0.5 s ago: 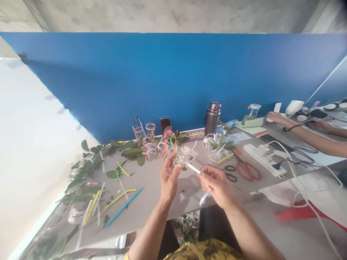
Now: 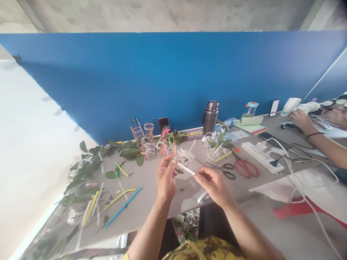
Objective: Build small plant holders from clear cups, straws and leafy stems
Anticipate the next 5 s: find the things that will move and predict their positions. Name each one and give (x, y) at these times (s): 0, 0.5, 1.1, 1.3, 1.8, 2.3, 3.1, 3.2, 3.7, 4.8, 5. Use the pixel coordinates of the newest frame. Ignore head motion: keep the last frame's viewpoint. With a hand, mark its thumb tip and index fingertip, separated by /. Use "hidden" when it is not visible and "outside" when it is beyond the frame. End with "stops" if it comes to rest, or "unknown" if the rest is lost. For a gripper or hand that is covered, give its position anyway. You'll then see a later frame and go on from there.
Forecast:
clear cup wrapped with white tape: (182, 158) (183, 162) (187, 162) (183, 160) (179, 156) (182, 156) (168, 151) (166, 150) (163, 151) (165, 141) (164, 141)
roll of white tape: (204, 197) (202, 193) (199, 185) (202, 184) (197, 188) (195, 179) (179, 168) (180, 166) (175, 162) (175, 158) (174, 157)
clear cup with colored straws, leaves and pink flower: (168, 144) (168, 144) (168, 144) (168, 144) (168, 144) (168, 144) (169, 139) (169, 138) (188, 139) (195, 140) (196, 140)
left hand: (176, 159)/(175, 157) (175, 160)/(183, 160) (186, 174)/(177, 157) (182, 168)/(176, 157) (174, 159)/(174, 157) (176, 155)/(183, 157) (163, 154)/(168, 153) (160, 154)/(165, 152) (158, 155)/(161, 153) (160, 143)/(166, 144) (159, 143)/(165, 144)
right hand: (194, 174)/(197, 182) (187, 171)/(188, 163) (187, 172)/(189, 167) (185, 172)/(184, 164) (189, 164)/(188, 159) (185, 163)/(187, 160) (180, 150)/(178, 148) (178, 149)/(174, 146) (192, 138)/(191, 139) (201, 138)/(199, 139) (203, 139)/(199, 140)

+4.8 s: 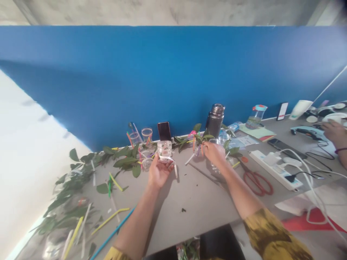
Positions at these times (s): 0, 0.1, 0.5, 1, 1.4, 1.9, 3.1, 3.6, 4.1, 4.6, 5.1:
clear cup wrapped with white tape: (165, 150) (163, 150) (161, 149) (167, 149) (163, 147) (160, 150) (171, 155) (169, 154) (164, 152) stops
roll of white tape: (176, 170) (175, 169) (174, 166) (173, 168) (179, 171) (184, 168) (188, 170) (184, 175) (184, 175) (184, 173) (181, 171)
left hand: (159, 152)/(166, 154) (158, 152)/(165, 153) (155, 151)/(164, 152) (163, 153)/(164, 152) (161, 153)/(161, 150) (163, 155)/(153, 149) (164, 154)/(173, 155) (162, 154)/(170, 157) (158, 152)/(168, 155) (155, 154)/(168, 156) (152, 154)/(168, 156)
right hand: (205, 146)/(202, 146) (207, 147)/(203, 147) (207, 147)/(204, 144) (173, 153)/(170, 161) (173, 161)/(175, 165) (180, 161)/(181, 164) (178, 161)/(178, 161) (176, 164)/(178, 166) (177, 162)/(175, 154) (229, 179)/(226, 181) (239, 182)/(229, 179)

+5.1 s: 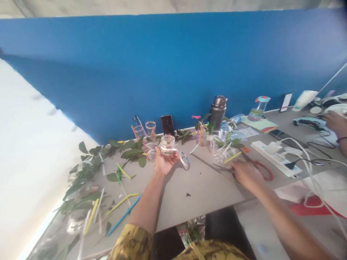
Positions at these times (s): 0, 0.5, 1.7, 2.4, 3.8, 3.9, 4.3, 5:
clear cup wrapped with white tape: (168, 144) (171, 143) (173, 142) (178, 145) (172, 141) (171, 141) stops
black-handled scissors: (230, 170) (231, 174) (233, 165) (199, 151) (203, 178) stops
left hand: (156, 145)/(172, 147) (168, 148)/(171, 146) (172, 148)/(171, 142) (176, 152)/(173, 139) (170, 146)/(170, 143) (169, 146)/(170, 144) (165, 144)/(170, 145) (163, 144)/(170, 144)
right hand: (240, 170)/(231, 167) (242, 176)/(237, 174) (234, 167)/(233, 163) (206, 156)/(211, 153) (212, 183)/(208, 178) (212, 181)/(208, 176) (208, 177)/(208, 177) (178, 157)/(173, 150)

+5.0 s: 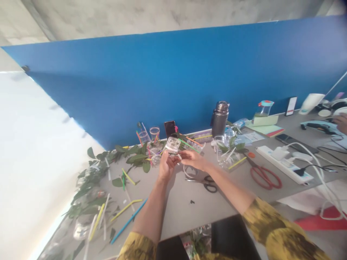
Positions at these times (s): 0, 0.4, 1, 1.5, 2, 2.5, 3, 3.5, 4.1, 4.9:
clear cup wrapped with white tape: (172, 146) (165, 144) (178, 149) (168, 145) (173, 147) (175, 148) (176, 148) (176, 149) (175, 148) (169, 148)
thin white strip: (203, 147) (203, 147) (203, 147) (203, 147) (201, 150) (201, 152) (200, 135) (184, 148) (178, 158) (181, 169)
left hand: (167, 149)/(174, 149) (162, 149)/(164, 146) (173, 151)/(175, 150) (159, 147)/(170, 149) (166, 148)/(175, 149) (167, 149)/(175, 150) (171, 151)/(172, 147) (176, 154)/(174, 150) (173, 152)/(172, 149) (164, 150)/(169, 156)
right hand: (182, 162)/(177, 155) (189, 161)/(184, 161) (190, 159)/(188, 162) (190, 162)/(192, 164) (205, 147)/(204, 146) (205, 146)/(205, 146) (206, 131)/(209, 133) (198, 138)/(200, 140) (183, 153)/(184, 154) (178, 163)/(178, 161)

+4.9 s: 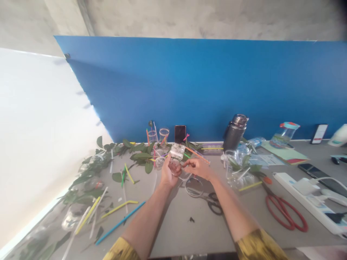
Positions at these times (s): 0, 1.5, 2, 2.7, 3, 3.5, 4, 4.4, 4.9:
clear cup wrapped with white tape: (177, 152) (183, 152) (183, 153) (186, 156) (186, 156) (184, 154) (184, 154) (183, 157) (186, 154)
thin white strip: (186, 178) (189, 148) (188, 148) (189, 150) (189, 149) (185, 147) (186, 149) (185, 151) (190, 150)
left hand: (171, 153)/(175, 161) (177, 155)/(179, 154) (179, 156)/(179, 156) (180, 156)/(185, 159) (179, 155)/(186, 155) (179, 156)/(183, 159) (175, 153)/(185, 159) (177, 155)/(188, 167) (183, 158)/(184, 156)
right hand: (183, 170)/(183, 168) (195, 151)/(194, 152) (192, 153)/(193, 155) (194, 152)/(191, 153) (194, 152)/(192, 154) (194, 151)/(192, 150) (194, 151)/(193, 152) (192, 154)/(190, 149) (192, 152)/(192, 155)

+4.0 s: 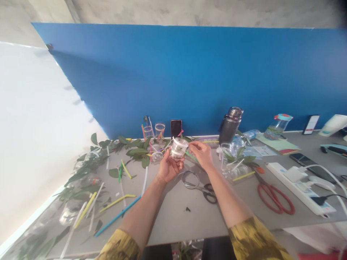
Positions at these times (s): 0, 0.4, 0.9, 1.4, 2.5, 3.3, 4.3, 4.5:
clear cup wrapped with white tape: (179, 148) (178, 151) (181, 148) (175, 147) (180, 149) (218, 189) (169, 141) (173, 144)
left hand: (170, 148)/(181, 153) (173, 150)/(183, 161) (178, 153)/(179, 150) (167, 147)/(178, 154) (169, 147)/(181, 152) (192, 185)/(211, 176) (166, 146)/(167, 142) (171, 150)/(168, 141)
right hand: (189, 145)/(188, 146) (186, 148)/(185, 144) (187, 146)/(187, 149) (196, 141)/(192, 141) (190, 151)/(189, 150) (167, 164)/(167, 168) (175, 155)/(177, 158) (174, 152)/(177, 155)

